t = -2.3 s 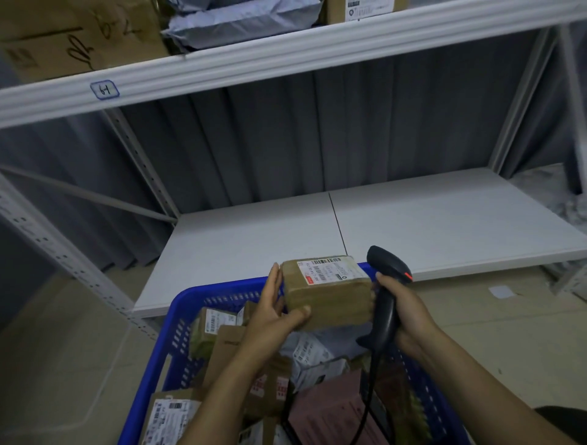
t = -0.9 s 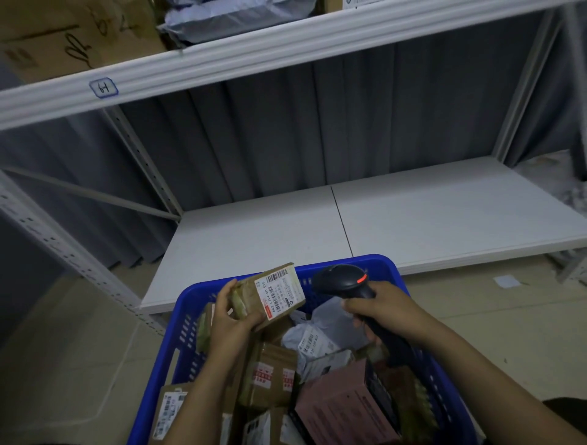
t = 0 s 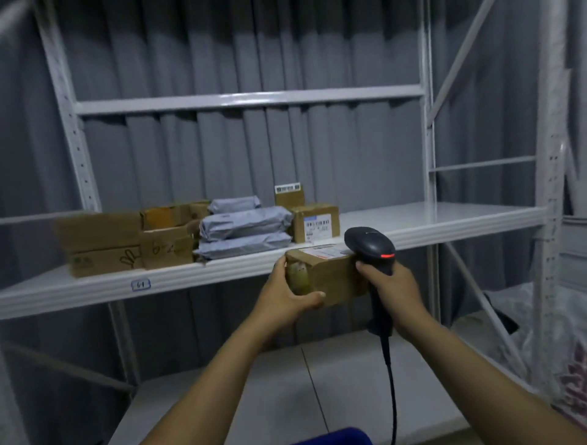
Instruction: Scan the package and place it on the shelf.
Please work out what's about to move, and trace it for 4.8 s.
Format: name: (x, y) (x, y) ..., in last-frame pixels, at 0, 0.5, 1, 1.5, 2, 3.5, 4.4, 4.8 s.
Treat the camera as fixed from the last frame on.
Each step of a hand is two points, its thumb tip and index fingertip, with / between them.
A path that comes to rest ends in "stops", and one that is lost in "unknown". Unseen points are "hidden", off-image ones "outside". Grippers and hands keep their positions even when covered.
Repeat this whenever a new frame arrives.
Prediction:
black barcode scanner: (379, 275) (373, 204) (361, 215) (376, 253) (383, 440) outside outside outside
brown box with yellow tape: (326, 273) (295, 179) (298, 188) stops
left hand: (325, 295)/(298, 251) (315, 185)/(280, 159) (308, 194)/(288, 169) (302, 249)/(291, 225) outside/(301, 429) outside outside outside
right hand: (356, 261)/(361, 259) (356, 192)/(359, 194) (347, 203)/(347, 207) (354, 243)/(356, 248) (362, 434)/outside (342, 443)/outside outside outside

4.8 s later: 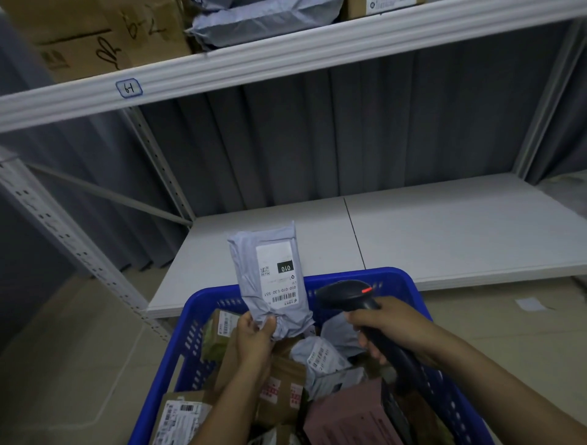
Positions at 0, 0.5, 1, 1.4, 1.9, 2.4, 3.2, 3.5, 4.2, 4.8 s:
black barcode scanner: (371, 319) (365, 316) (357, 279) (298, 103) outside outside outside outside outside (383, 277)
grey poly mailer: (272, 281) (273, 274) (231, 241) (144, 102) outside outside outside outside outside outside
left hand: (275, 317)/(263, 307) (276, 312)/(266, 304) (214, 246)/(191, 229) (141, 92)/(163, 84) outside outside outside outside outside (309, 280)/(306, 259)
right hand: (345, 317)/(352, 329) (339, 311)/(348, 326) (328, 265)/(335, 278) (236, 77)/(252, 100) outside outside outside outside outside (358, 281)/(371, 286)

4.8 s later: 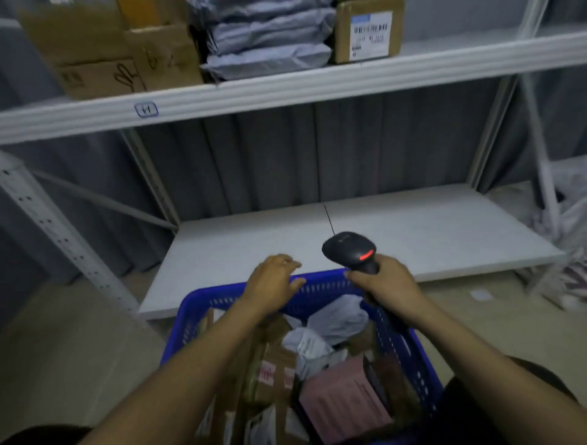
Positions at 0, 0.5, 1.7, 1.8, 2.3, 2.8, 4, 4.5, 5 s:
black barcode scanner: (365, 271) (398, 338) (313, 297) (313, 297) (289, 293) (258, 244) (178, 73) (164, 75) (211, 151)
pink and black box: (344, 399) (350, 390) (235, 279) (217, 282) (195, 294) (177, 234) (62, 82) (91, 79) (89, 80)
left hand: (304, 277)/(300, 259) (347, 406)/(347, 361) (244, 310)/(212, 271) (231, 311)/(195, 277) (212, 321)/(180, 291) (166, 245)/(157, 229) (83, 89)/(11, 58) (104, 81)/(31, 49) (142, 167)/(118, 147)
right hand: (347, 275)/(356, 279) (378, 337)/(389, 342) (294, 291)/(297, 297) (292, 286)/(297, 300) (269, 285)/(276, 296) (232, 239)/(236, 237) (150, 64)/(158, 71) (133, 64)/(144, 74) (180, 145)/(191, 155)

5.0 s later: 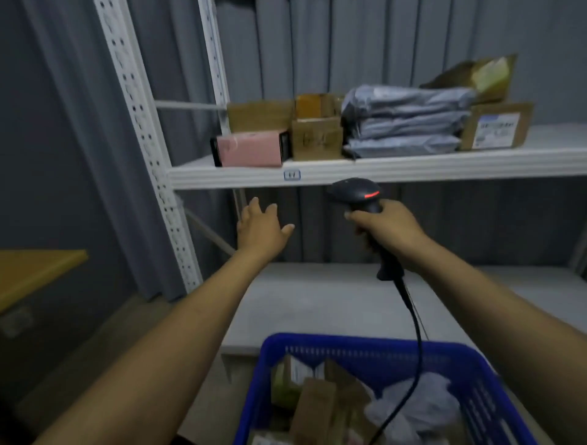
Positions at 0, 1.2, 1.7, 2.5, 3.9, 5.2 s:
black barcode scanner: (374, 223) (370, 438) outside (367, 416) (355, 397) (341, 125)
brown box with patterned side: hidden outside outside (318, 431) (293, 391) (248, 109)
left hand: (291, 223)/(271, 205) outside outside outside/(287, 390) (275, 400)/(272, 365) (242, 115)/(223, 87)
right hand: (347, 215)/(357, 224) (352, 436)/(361, 442) (347, 444)/outside (351, 395)/(344, 403) (347, 416)/(349, 403) (316, 108)/(319, 111)

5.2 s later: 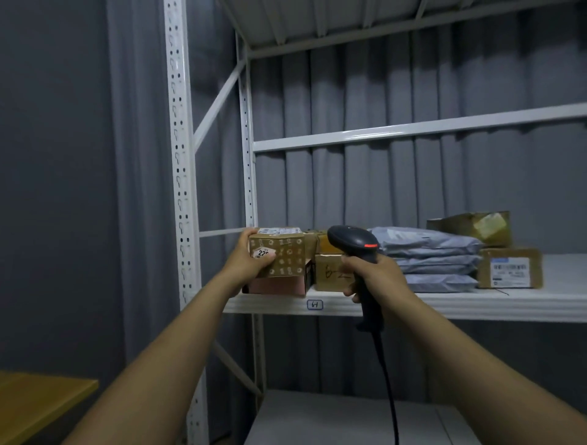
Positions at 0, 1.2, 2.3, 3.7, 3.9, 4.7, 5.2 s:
black barcode scanner: (364, 273) (465, 423) outside outside outside outside outside
left hand: (275, 254)/(260, 230) (332, 374)/(322, 330) outside outside outside outside (434, 431)/(420, 431)
right hand: (341, 259)/(343, 260) (429, 405)/(437, 416) outside outside outside outside outside

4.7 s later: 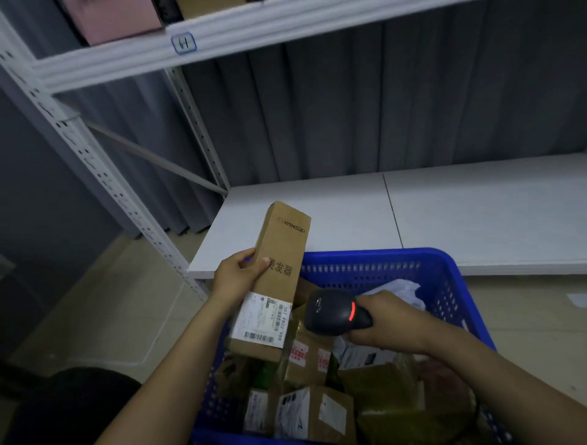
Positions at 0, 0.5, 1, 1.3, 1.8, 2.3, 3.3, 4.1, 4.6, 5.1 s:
black barcode scanner: (343, 315) (438, 258) outside outside outside outside (522, 303) (461, 326) (470, 319) (438, 326)
long flat cardboard box: (271, 280) (338, 177) hidden hidden outside outside outside hidden hidden hidden
small taped box with white 010 label: (376, 378) (376, 378) (376, 378) (376, 378) (376, 378) (376, 378) (376, 378) (397, 335) (402, 297) (303, 286)
left hand: (269, 256)/(259, 247) (308, 152)/(299, 159) outside outside outside outside (424, 306)/(426, 275) (411, 320)/(366, 280) (396, 315)/(372, 270) (315, 300)/(263, 268)
right hand: (346, 329)/(351, 319) (399, 246)/(406, 257) outside outside outside outside (491, 294)/(497, 311) (439, 323)/(444, 327) (451, 301)/(438, 304) (419, 332)/(431, 343)

